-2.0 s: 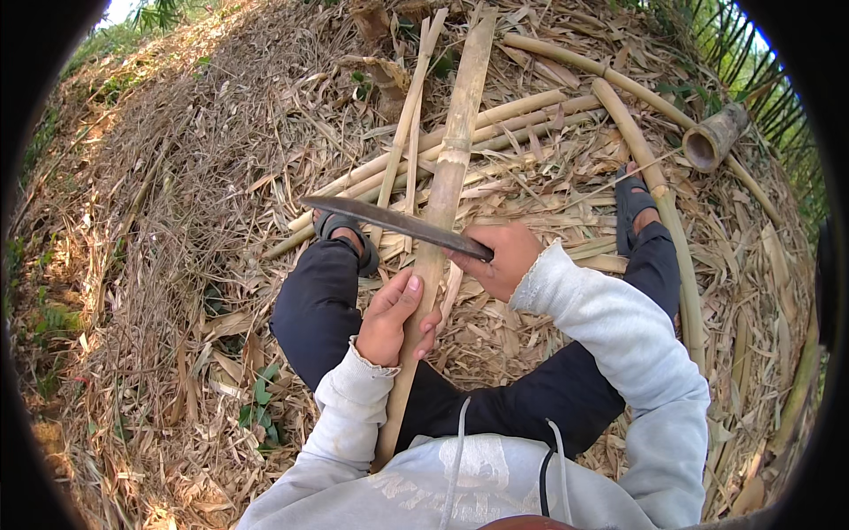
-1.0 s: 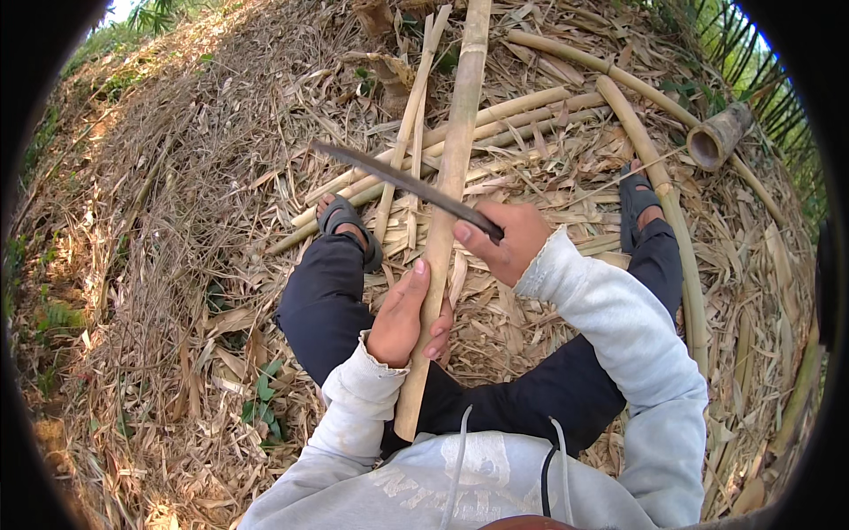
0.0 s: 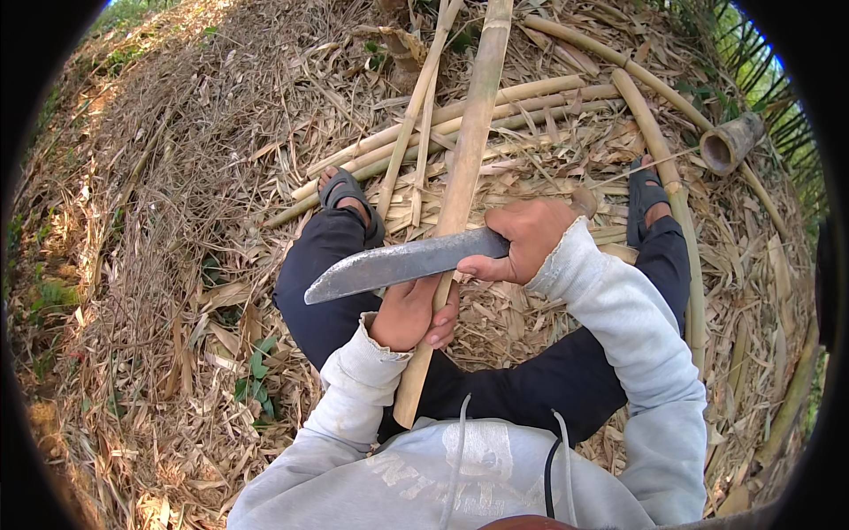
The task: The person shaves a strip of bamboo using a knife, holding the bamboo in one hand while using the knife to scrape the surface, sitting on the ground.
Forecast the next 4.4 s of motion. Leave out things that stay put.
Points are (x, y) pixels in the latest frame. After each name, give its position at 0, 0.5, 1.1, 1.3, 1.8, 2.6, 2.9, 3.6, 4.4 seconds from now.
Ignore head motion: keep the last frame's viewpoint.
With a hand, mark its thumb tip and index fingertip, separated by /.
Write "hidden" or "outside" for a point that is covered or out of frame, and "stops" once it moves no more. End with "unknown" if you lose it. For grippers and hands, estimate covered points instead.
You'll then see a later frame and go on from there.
long flat bamboo strip: (466, 166) (475, 180) (467, 176) (470, 168) (483, 164) (494, 154) (481, 159) (467, 152) (469, 170)
large knife with wooden handle: (451, 250) (476, 161) (468, 153) (465, 196) (483, 125) (473, 166) (461, 244) (474, 182) (489, 145)
left hand: (437, 261)/(457, 283) (435, 267)/(459, 292) (445, 273)/(454, 294) (457, 290)/(459, 285) (468, 294)/(465, 289) (459, 216)/(482, 248) (451, 244)/(472, 263) (441, 243)/(456, 273) (446, 254)/(458, 282)
right hand: (463, 273)/(510, 239) (502, 179)/(541, 187) (489, 165)/(525, 186) (475, 207)/(521, 202) (508, 141)/(533, 170) (477, 208)/(502, 209) (468, 270)/(511, 232) (491, 194)/(535, 192) (509, 159)/(550, 166)

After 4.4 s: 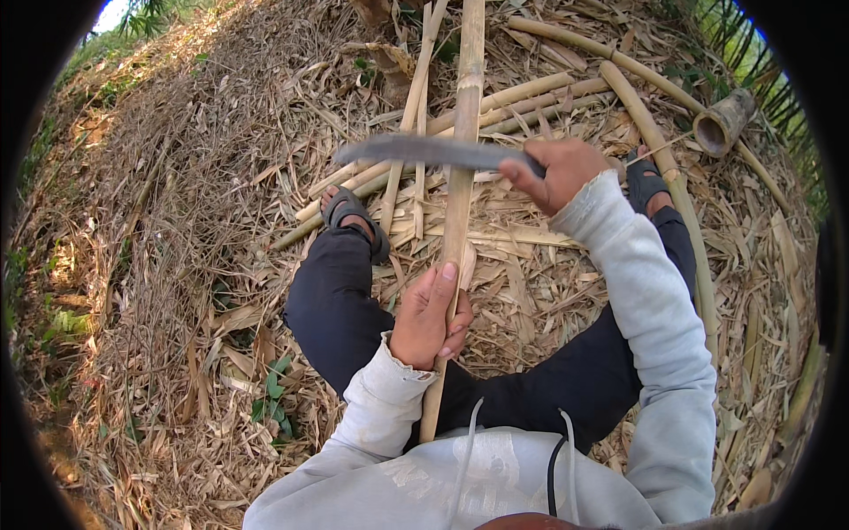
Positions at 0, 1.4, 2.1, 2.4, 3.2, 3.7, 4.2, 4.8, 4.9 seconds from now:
long flat bamboo strip: (460, 183) (493, 185) (478, 176) (481, 179) (483, 186) (493, 189) (497, 188) (494, 196) (502, 188)
large knife with wooden handle: (478, 156) (530, 109) (449, 239) (458, 233) (498, 157) (508, 137) (514, 152) (510, 155) (534, 94)
left hand: (444, 268)/(459, 294) (452, 268)/(474, 296) (477, 280)/(481, 298) (477, 287)/(477, 312) (477, 305)/(478, 320) (482, 329)/(479, 348) stops
right hand: (498, 168)/(540, 170) (494, 161)/(513, 173) (458, 259)/(499, 237) (466, 250)/(503, 222) (511, 173)/(548, 182) (525, 169)/(557, 176) (526, 163)/(562, 157) (536, 137)/(569, 147) (552, 119)/(579, 143)

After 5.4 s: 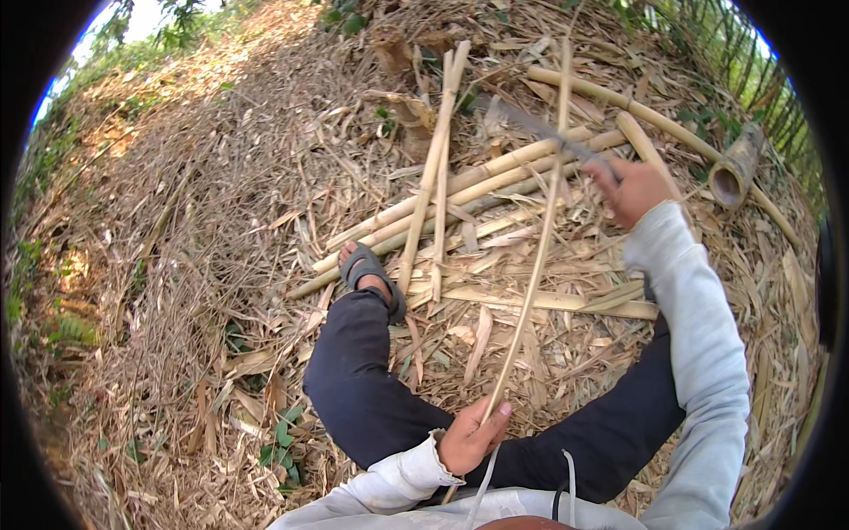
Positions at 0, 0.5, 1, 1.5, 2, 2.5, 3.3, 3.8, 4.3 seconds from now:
long flat bamboo strip: (541, 258) (570, 246) (574, 255) (553, 254) (559, 298) (548, 314) (536, 315) (527, 312) (532, 324)
large knife with wooden handle: (570, 147) (635, 155) (637, 143) (656, 154) (646, 170) (637, 165) (641, 170) (634, 163) (667, 167)
left hand: (507, 404)/(502, 425) (518, 410)/(516, 424) (523, 405)/(512, 425) (512, 384)/(506, 400) (473, 447)/(453, 444) (533, 405)/(507, 368) (519, 394)/(513, 383) (508, 405)/(506, 411) (503, 413)/(500, 421)
right hand: (587, 172)/(612, 185) (629, 149)/(640, 183) (636, 147)/(641, 181) (649, 149)/(631, 182) (627, 141)/(601, 159) (609, 150)/(588, 167) (612, 146)/(610, 160) (611, 142)/(595, 152) (645, 140)/(627, 146)

